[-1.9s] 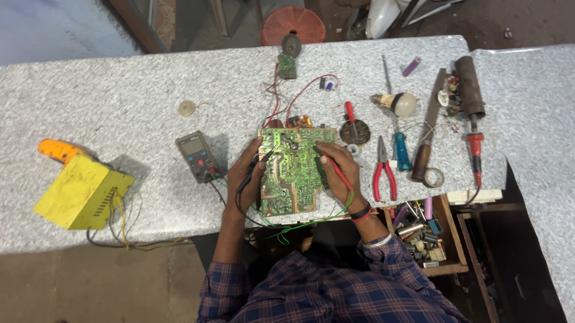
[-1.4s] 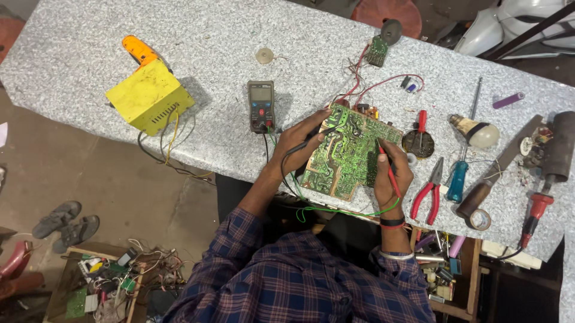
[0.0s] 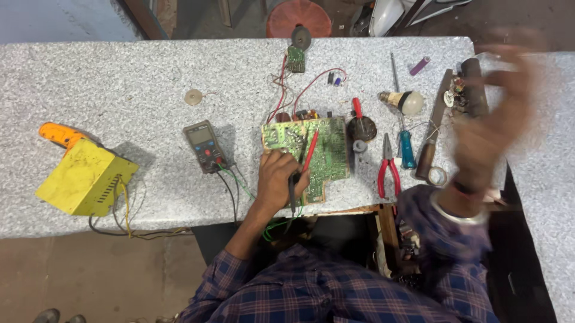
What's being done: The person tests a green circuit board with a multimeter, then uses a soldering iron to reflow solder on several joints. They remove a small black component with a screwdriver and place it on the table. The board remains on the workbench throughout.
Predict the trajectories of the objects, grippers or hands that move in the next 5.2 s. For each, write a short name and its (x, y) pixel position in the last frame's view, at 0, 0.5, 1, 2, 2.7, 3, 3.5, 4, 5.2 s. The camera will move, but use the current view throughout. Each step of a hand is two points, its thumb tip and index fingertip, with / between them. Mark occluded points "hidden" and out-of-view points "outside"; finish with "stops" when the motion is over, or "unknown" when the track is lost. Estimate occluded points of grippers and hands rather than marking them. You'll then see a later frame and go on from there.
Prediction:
large green circuit board: (307, 157) (316, 138) (336, 135) (334, 148) (331, 160) (334, 151) (324, 165) (325, 144) (327, 170)
red multimeter probe: (311, 150) (322, 134) (341, 129) (334, 151) (358, 155) (369, 151) (351, 170) (347, 152) (355, 182)
black multimeter probe: (295, 179) (307, 163) (325, 156) (315, 176) (301, 173) (298, 166) (289, 180) (295, 161) (293, 189)
left hand: (308, 173)/(298, 174) (319, 155)/(310, 156) (336, 151)/(328, 151) (324, 166)/(321, 142) (311, 152)/(303, 138) (310, 148)/(302, 135) (300, 162)/(292, 148) (304, 145)/(295, 133) (303, 171)/(293, 156)

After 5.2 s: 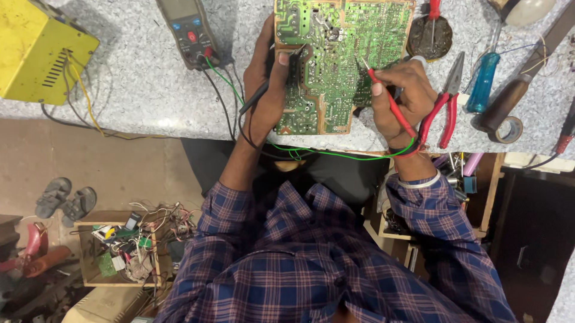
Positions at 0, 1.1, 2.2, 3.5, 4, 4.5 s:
large green circuit board: (337, 63) (345, 62) (341, 61) (347, 60) (353, 62) (352, 59)
red multimeter probe: (389, 100) (406, 88) (395, 69) (414, 50) (384, 128) (384, 128)
black multimeter probe: (261, 92) (269, 94) (267, 92) (270, 97) (274, 66) (274, 66)
left hand: (286, 55)/(271, 18) (295, 56)/(282, 20) (292, 53)/(279, 16) (282, 63)/(264, 18) (251, 25)/outside outside
right hand: (374, 80)/(379, 76) (398, 66)/(401, 60) (384, 65)/(399, 53) (419, 52)/(419, 43) (407, 62)/(402, 56) (392, 55)/(395, 46)

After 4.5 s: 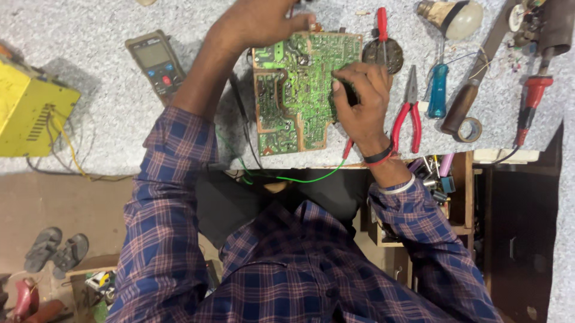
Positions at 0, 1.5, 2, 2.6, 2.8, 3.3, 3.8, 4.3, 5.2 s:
large green circuit board: (304, 90) (317, 74) (317, 75) (316, 75) (316, 76) (317, 77) (316, 78) (324, 75) (323, 74)
red-handled soldering iron: (534, 95) (534, 95) (534, 95) (534, 95) (534, 95) (534, 95) (534, 95) (531, 91) (567, 150)
left hand: (318, 21)/(310, 10) (323, 11)/(334, 7) (327, 12)/(333, 21) (327, 8)/(330, 27) (327, 10)/(327, 32) (329, 11)/(318, 35) (332, 11)/(321, 34) (333, 8)/(327, 28) (330, 7)/(321, 31)
right hand: (338, 83)/(338, 75) (370, 62)/(373, 50) (370, 62)/(373, 48) (369, 62)/(373, 49) (369, 64)/(372, 50) (368, 63)/(372, 50) (371, 60)/(376, 47) (529, 102)/(528, 93) outside

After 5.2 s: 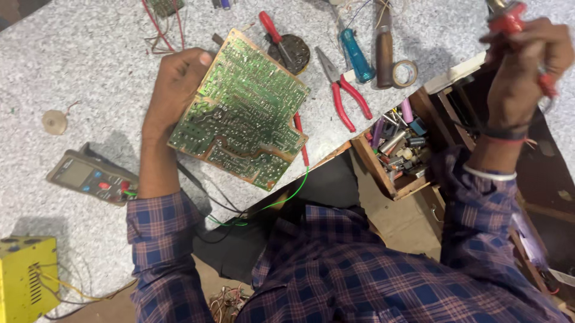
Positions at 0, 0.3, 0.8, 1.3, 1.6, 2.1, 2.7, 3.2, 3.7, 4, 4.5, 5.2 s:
large green circuit board: (243, 111) (243, 110) (242, 108) (243, 109) (241, 111) (235, 108) (236, 111) (234, 111) (233, 117) stops
red-handled soldering iron: (517, 36) (536, 78) (524, 86) (506, 95) (387, 70) (317, 64) (399, 32) (369, 54) (293, 95) (289, 93) (291, 89) (295, 77)
right hand: (523, 47)/(514, 41) outside/(559, 73) (551, 93)/(553, 84) (536, 108)/(533, 91) (393, 79)/(390, 62) (322, 78)/(312, 63) (430, 32)/(414, 24) (397, 63)/(387, 46) (307, 109)/(309, 87) (305, 108)/(307, 87) (307, 103)/(308, 82) (315, 85)/(312, 69)

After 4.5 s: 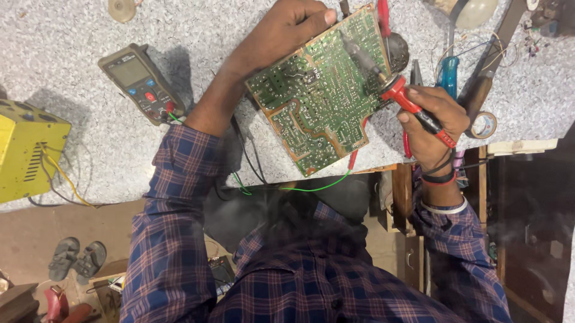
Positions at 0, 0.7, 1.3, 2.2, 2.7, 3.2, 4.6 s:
large green circuit board: (320, 90) (319, 93) (318, 93) (318, 98) (320, 99) (321, 99) (325, 102)
red-handled soldering iron: (399, 92) (406, 82) (401, 88) (396, 88) (399, 80) (398, 81) (404, 83)
left hand: (333, 18)/(319, 43) (329, 20)/(319, 38) (329, 21)/(321, 41) (325, 25)/(324, 38) (327, 27)/(314, 44) (327, 28)/(311, 43) (307, 76)/(336, 40)
right hand: (398, 112)/(410, 93) (416, 98)/(416, 81) (400, 109)/(411, 91) (394, 110)/(402, 94) (403, 104)/(408, 84) (401, 106)/(406, 86) (408, 107)/(415, 90)

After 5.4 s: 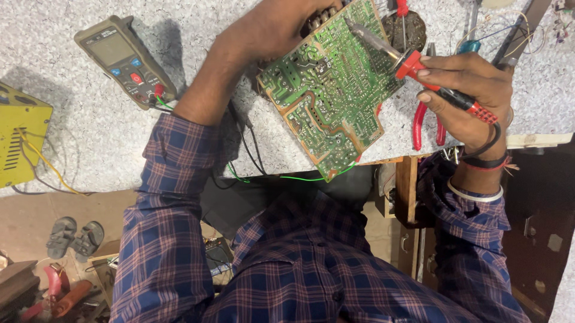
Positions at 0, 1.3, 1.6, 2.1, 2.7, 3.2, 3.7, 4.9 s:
large green circuit board: (330, 88) (333, 88) (331, 88) (332, 87) (332, 86) (336, 87) (340, 89) (341, 90)
red-handled soldering iron: (416, 69) (401, 85) (403, 79) (404, 80) (403, 80) (398, 79) (427, 58) (429, 59)
left hand: (327, 41)/(340, 11) (334, 51)/(341, 19) (335, 51)/(341, 20) (338, 49)/(341, 17) (339, 50)/(344, 17) (337, 42)/(335, 17) (334, 43)/(333, 20) (340, 52)/(337, 19)
right hand: (418, 97)/(425, 75) (406, 112)/(409, 93) (409, 108)/(413, 84) (411, 111)/(413, 88) (409, 112)/(412, 86) (404, 110)/(407, 86) (428, 85)/(436, 65) (430, 86)/(440, 63)

